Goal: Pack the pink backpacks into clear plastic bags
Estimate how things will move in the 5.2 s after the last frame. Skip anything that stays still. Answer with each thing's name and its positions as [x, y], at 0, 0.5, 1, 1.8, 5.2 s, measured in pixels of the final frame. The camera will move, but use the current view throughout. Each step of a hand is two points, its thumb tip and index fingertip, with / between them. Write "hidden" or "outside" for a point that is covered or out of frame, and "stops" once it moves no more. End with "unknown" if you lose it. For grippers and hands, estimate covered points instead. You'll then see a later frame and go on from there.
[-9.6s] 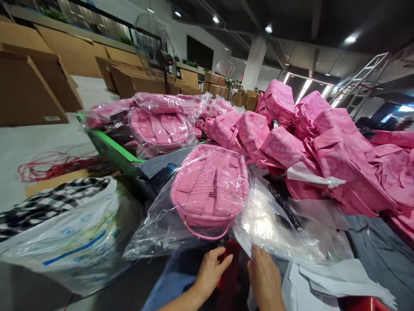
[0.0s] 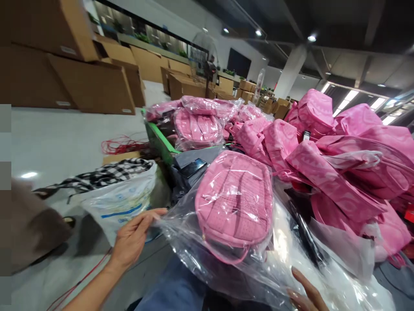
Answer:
left hand: [153, 216]/[158, 219] [152, 214]/[159, 216] [160, 218]/[162, 223] [212, 261]/[211, 246] unknown

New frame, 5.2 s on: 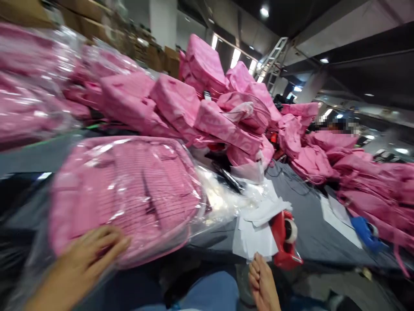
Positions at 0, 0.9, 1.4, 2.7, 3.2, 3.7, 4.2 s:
right hand: [258, 254]/[258, 264] [176, 218]/[181, 216] [175, 221]/[180, 218] [294, 239]/[294, 247] [299, 247]/[297, 255] [209, 265]/[209, 278] [118, 241]/[123, 242]

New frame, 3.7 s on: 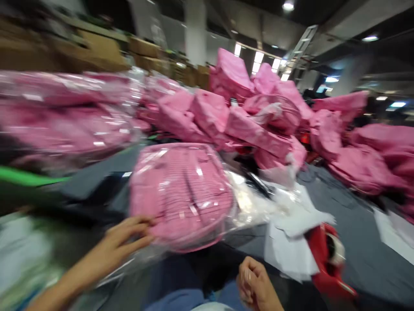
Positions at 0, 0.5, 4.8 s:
pink backpack: [181, 192] [195, 189] outside
clear plastic bag: [179, 200] [195, 195] outside
pink backpack: [273, 114] [273, 114] [217, 182]
left hand: [152, 235]/[152, 238] [155, 236]/[149, 240] [151, 182]/[160, 173]
right hand: [245, 264]/[244, 276] [174, 228]/[178, 229] unknown

